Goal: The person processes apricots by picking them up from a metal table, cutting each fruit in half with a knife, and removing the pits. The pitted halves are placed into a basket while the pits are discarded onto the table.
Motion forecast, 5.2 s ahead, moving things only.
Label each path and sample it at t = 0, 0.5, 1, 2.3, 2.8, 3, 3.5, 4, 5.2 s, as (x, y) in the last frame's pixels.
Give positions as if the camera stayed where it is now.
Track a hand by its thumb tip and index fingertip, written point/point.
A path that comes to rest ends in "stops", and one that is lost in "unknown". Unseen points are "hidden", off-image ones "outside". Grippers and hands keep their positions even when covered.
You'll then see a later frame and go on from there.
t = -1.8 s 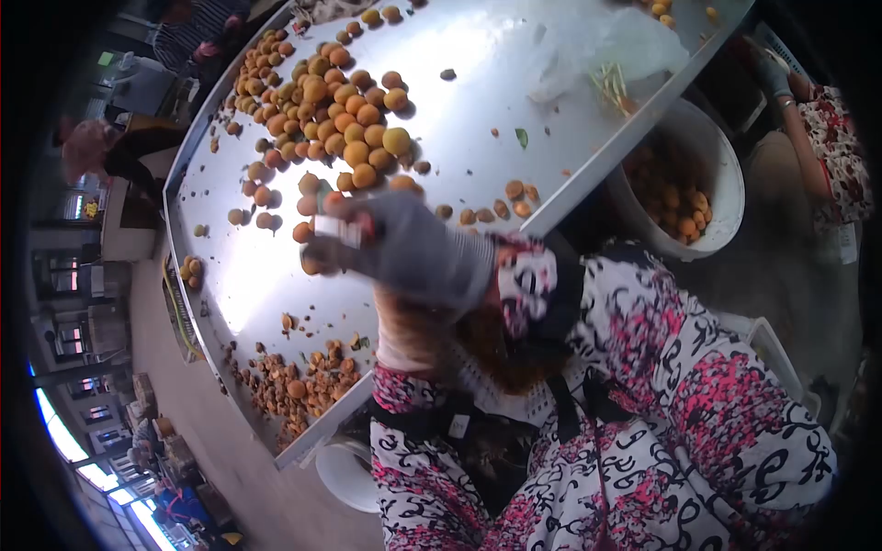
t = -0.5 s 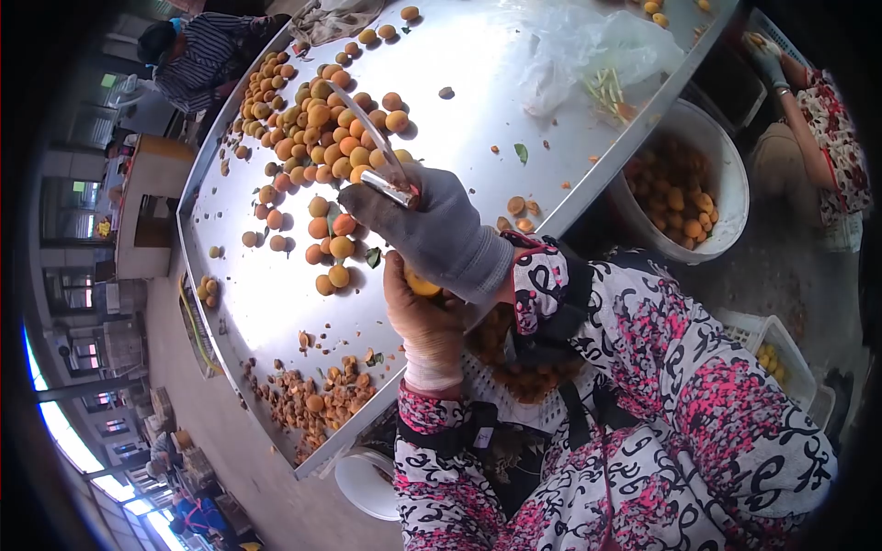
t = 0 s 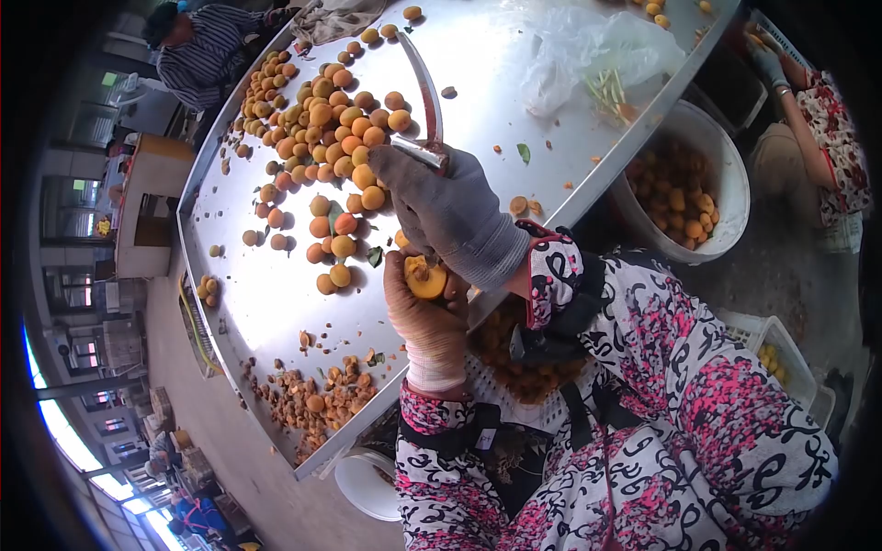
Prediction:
curved knife with red handle: (436, 141) (434, 147) (448, 139) (400, 219) (423, 183) (403, 181) (408, 218) (408, 208) (408, 264)
cut apricot half: (425, 277) (428, 280) (433, 277) (402, 280) (477, 320) (510, 337) hidden hidden hidden
reddish-orange apricot: (346, 223) (346, 223) (346, 223) (346, 223) (346, 223) (346, 223) (346, 223) (343, 227) (353, 287)
left hand: (388, 255)/(419, 250) (391, 257)/(414, 248) (391, 256)/(422, 249) (368, 252)/(398, 245) (472, 319)/(486, 294) (424, 305)/(424, 275) (340, 303)/(320, 279) (353, 238)/(326, 214) (364, 299)/(346, 268)
right hand: (371, 160)/(372, 185) (373, 158)/(375, 186) (395, 143)/(408, 182) (377, 254)/(394, 229) (406, 209)/(426, 184) (405, 212)/(420, 192) (403, 237)/(418, 222) (407, 231)/(423, 218) (416, 288)/(430, 266)

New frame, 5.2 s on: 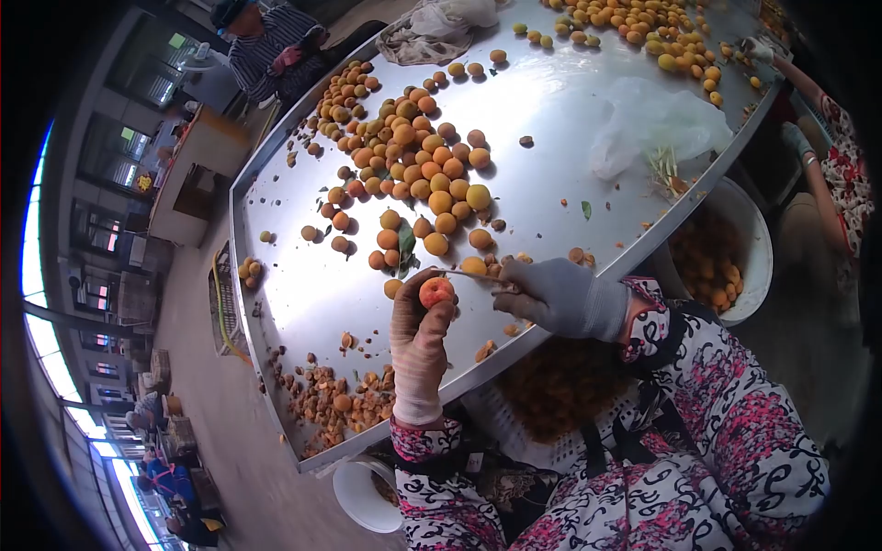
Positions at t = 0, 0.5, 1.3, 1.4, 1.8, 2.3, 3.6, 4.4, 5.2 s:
curved knife with red handle: (493, 281) (502, 305) (496, 295) (499, 294) (496, 290) (479, 299) (469, 298) (505, 220) (528, 216)
reddish-orange apricot: (437, 292) (432, 294) (452, 280) (451, 279) (460, 278) (472, 285) (472, 288) hidden (475, 299)
left hand: (448, 304)/(433, 274) (442, 304)/(427, 275) (435, 286)/(451, 262) (447, 286)/(445, 258) (454, 287)/(444, 258) (432, 285)/(456, 269) (424, 285)/(454, 282) (500, 285)/(487, 255) (466, 287)/(486, 273)
right hand: (499, 303)/(510, 287) (502, 323)/(518, 314) (491, 314)/(503, 303) (493, 315)/(502, 304) (490, 314)/(498, 303) (480, 318)/(479, 293) (466, 322)/(462, 320) (487, 240)/(494, 240) (504, 223)/(509, 242)

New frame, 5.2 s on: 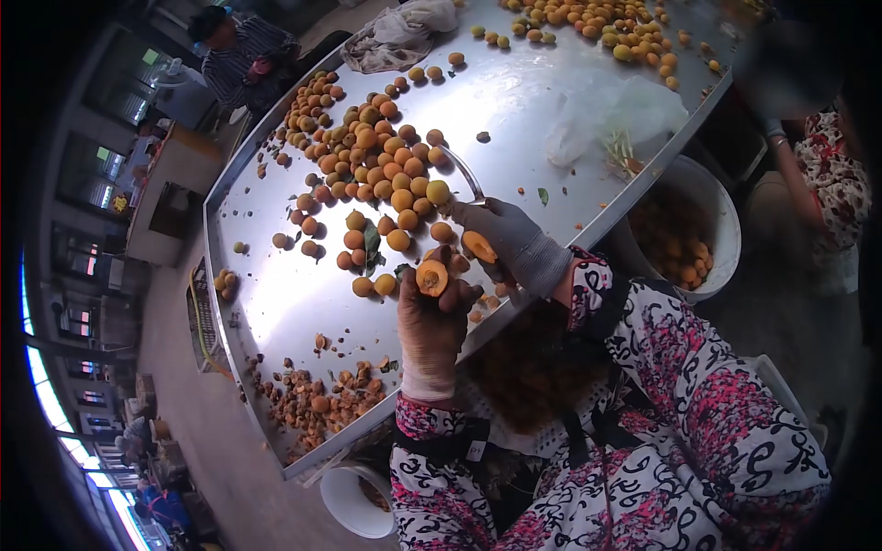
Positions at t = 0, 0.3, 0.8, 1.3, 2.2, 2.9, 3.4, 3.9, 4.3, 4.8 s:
curved knife with red handle: (478, 197) (463, 236) (436, 265) (439, 291) (466, 201) (415, 299) (493, 163) (487, 173) (428, 256) (421, 294)
reddish-orange apricot: (431, 278) (426, 285) (435, 283) hidden hidden hidden (457, 295) (449, 302) (439, 301) (427, 301)
left hand: (427, 271)/(446, 257) (406, 278)/(435, 267) (420, 284)/(445, 265) (435, 287)/(448, 272) (460, 259)/(478, 248) (452, 263)/(475, 262) (441, 266)/(470, 273) (435, 269)/(455, 297) (446, 261)/(457, 257) (415, 270)/(431, 255)
right hand: (454, 204)/(463, 224) (443, 256)/(452, 266) (441, 287)/(448, 262) (454, 303)/(455, 281) (429, 223)/(422, 221) (397, 315)/(424, 293) (461, 165)/(473, 210) (453, 178)/(467, 223) (397, 274)/(406, 272) (436, 302)/(432, 281)

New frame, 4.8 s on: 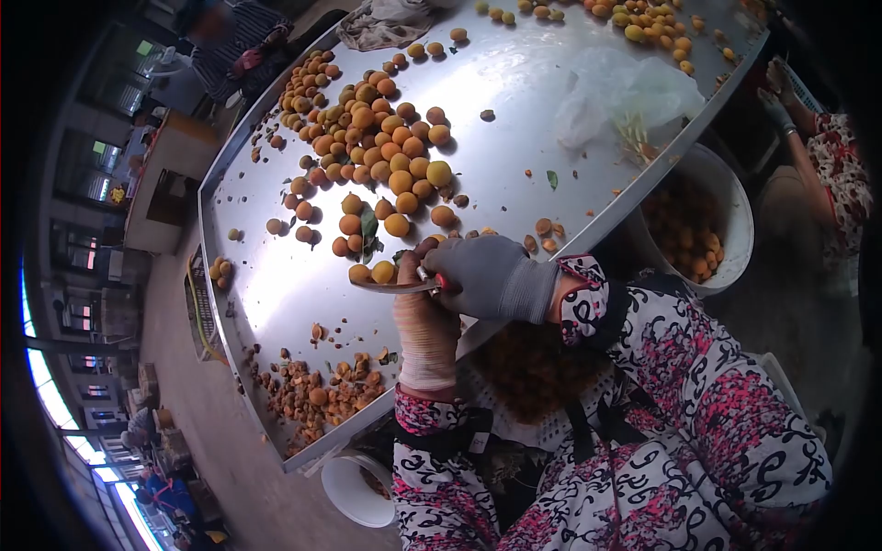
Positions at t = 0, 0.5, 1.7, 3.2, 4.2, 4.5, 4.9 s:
curved knife with red handle: (422, 287) (445, 214) (462, 216) (449, 232) (460, 311) (409, 230) (425, 210)
green leaf: (368, 225) (368, 225) (368, 225) (362, 256) hidden hidden hidden
left hand: (415, 260)/(433, 243) (400, 269)/(423, 260) (376, 253)/(359, 238) (363, 260)/(352, 263) (354, 448)/(351, 440) (331, 380)/(325, 364) (394, 258)/(379, 234)
right hand: (438, 296)/(434, 272) (452, 247)/(459, 221) (461, 245)/(478, 229) (452, 255)/(459, 229) (451, 342)/(450, 333) (410, 272)/(409, 263) (421, 227)/(424, 230)

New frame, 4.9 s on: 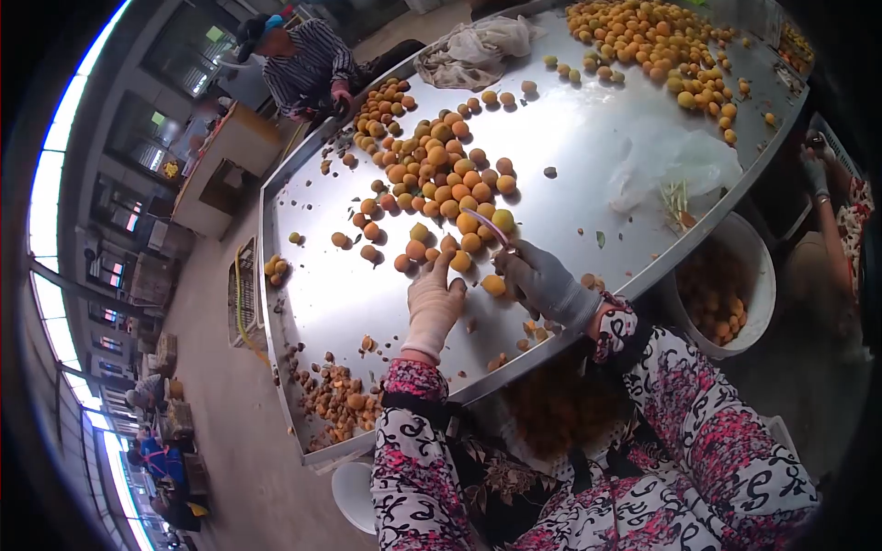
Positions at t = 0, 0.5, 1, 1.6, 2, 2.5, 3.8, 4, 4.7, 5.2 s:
curved knife with red handle: (504, 242) (524, 247) (511, 267) (509, 303) (501, 298) (504, 296) (513, 252) (512, 271) (564, 206) (542, 240)
yellow-orange apricot: (460, 260) (480, 274) (485, 289) (455, 289) (467, 280) (469, 281) (498, 293) (503, 290) (525, 303) (526, 307)
left hand: (459, 283)/(448, 260) (483, 286)/(471, 259) (489, 297)/(479, 268) (462, 296)/(448, 267) (447, 280)/(469, 270) (452, 279)/(474, 269) (496, 302)/(494, 279) (505, 303)/(507, 287) (501, 294)/(527, 284) (523, 294)/(530, 281)
right hand: (501, 256)/(499, 259) (519, 259)/(517, 271) (508, 284)/(510, 281) (505, 318)/(517, 312) (496, 313)/(508, 305) (496, 305)/(506, 300) (496, 292)/(513, 262) (509, 304)/(521, 275) (529, 211)/(524, 227) (507, 249)/(503, 246)

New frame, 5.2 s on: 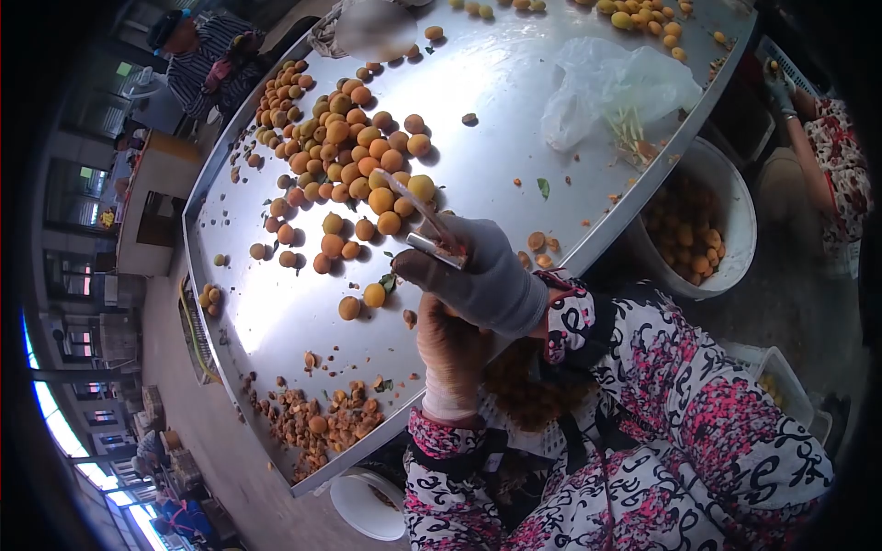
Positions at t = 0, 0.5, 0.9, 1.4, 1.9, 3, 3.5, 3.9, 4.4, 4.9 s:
curved knife with red handle: (444, 234) (462, 206) (479, 172) (422, 309) (443, 211) (431, 255) (428, 293) (429, 299) (419, 286) (417, 279)
yellow-orange apricot: (453, 304) (455, 308) (453, 309) (417, 304) hidden hidden hidden hidden hidden hidden
yellow apricot: (422, 270) (422, 270) (422, 270) (422, 270) (422, 270) (405, 284) (366, 314) (374, 323) (409, 317) (406, 303)
left hand: (447, 289)/(455, 268) (433, 285)/(455, 269) (437, 281)/(452, 279) (422, 296)/(410, 276) (432, 321)/(421, 289) (409, 302)/(397, 267) (352, 327)/(365, 289) (354, 333)/(379, 294) (383, 316)/(410, 292) (398, 301)/(412, 288)
right hand: (393, 263)/(394, 252) (411, 220)/(420, 245) (435, 178)/(456, 219) (429, 327)/(433, 293) (432, 235)/(441, 224) (423, 277)/(435, 272) (426, 313)/(439, 301) (426, 320)/(438, 315) (416, 303)/(429, 299) (418, 296)/(434, 278)

